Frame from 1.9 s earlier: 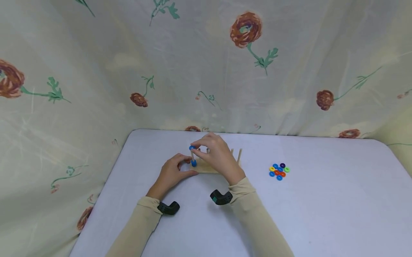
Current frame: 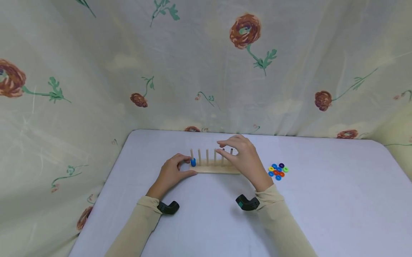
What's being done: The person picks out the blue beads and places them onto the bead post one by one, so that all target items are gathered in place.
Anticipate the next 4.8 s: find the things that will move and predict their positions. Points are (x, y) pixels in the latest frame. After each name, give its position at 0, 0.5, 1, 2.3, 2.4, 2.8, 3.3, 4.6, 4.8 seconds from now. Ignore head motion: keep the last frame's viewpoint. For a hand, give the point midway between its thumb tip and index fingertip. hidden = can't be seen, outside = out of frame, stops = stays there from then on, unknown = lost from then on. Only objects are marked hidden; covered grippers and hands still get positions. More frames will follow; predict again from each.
blue ring bead: (278, 178) (278, 178) (278, 178) (278, 177) (278, 177) (278, 177) (278, 178) (277, 172) (273, 168)
right hand: (221, 147) (248, 150) (265, 161) (277, 177) (277, 177) (276, 177) (276, 177) (276, 170) (272, 168)

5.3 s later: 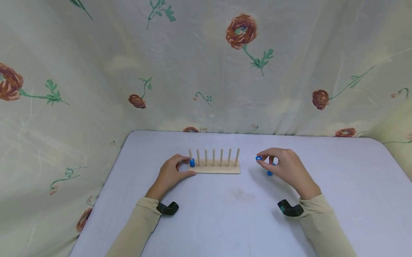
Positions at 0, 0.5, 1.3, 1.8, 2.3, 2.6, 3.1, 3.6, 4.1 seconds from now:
blue ring bead: (259, 158) (243, 152) (212, 150) (202, 149) (193, 149) (191, 150) (190, 150) (192, 160) (192, 160)
right hand: (259, 158) (244, 153) (215, 150) (205, 149) (197, 148) (196, 149) (194, 149) (195, 147) (203, 146)

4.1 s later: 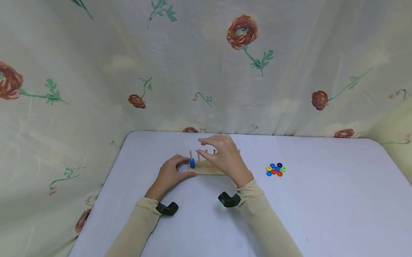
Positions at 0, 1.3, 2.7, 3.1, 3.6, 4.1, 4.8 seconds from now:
blue ring bead: (269, 173) (269, 173) (268, 173) (269, 174) (267, 170) (266, 168) (264, 166)
right hand: (203, 146) (258, 152) (269, 172) (269, 172) (268, 169) (266, 168) (264, 166)

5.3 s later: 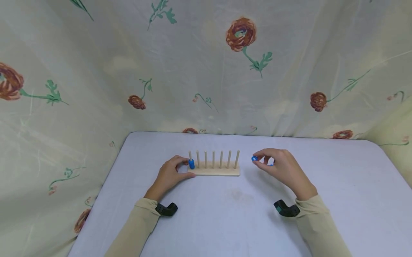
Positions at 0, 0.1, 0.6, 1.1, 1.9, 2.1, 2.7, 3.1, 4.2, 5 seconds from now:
blue ring bead: (254, 158) (252, 157) (240, 152) (222, 149) (195, 150) (192, 150) (190, 151) (191, 159) stops
right hand: (255, 159) (253, 157) (242, 152) (224, 150) (199, 150) (197, 149) (195, 150) (194, 150) (203, 145) (242, 144)

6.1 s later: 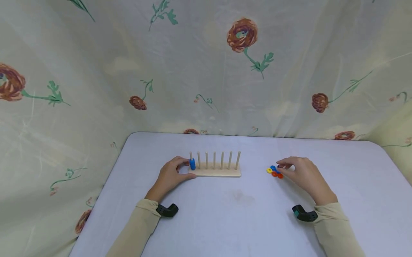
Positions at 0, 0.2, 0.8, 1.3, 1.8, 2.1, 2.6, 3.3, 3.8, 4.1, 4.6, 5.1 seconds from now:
blue ring bead: (277, 171) (277, 171) (277, 170) (277, 171) (278, 170) (278, 170) (276, 163) (274, 162) (267, 158) (259, 154) (240, 150) (218, 150)
right hand: (277, 165) (278, 167) (277, 169) (277, 169) (277, 169) (276, 169) (275, 163) (273, 162) (266, 158) (259, 154) (241, 150) (220, 150)

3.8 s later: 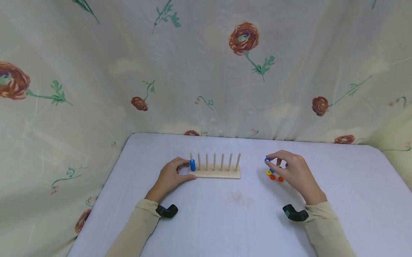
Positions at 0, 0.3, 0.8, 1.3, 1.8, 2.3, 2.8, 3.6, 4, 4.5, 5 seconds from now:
blue ring bead: (267, 160) (259, 156) (240, 152) (218, 151) (202, 152) (193, 152) (191, 153) (192, 160) stops
right hand: (266, 160) (259, 156) (241, 152) (220, 151) (206, 152) (197, 152) (195, 152) (195, 152) (196, 151) (201, 148) (217, 146)

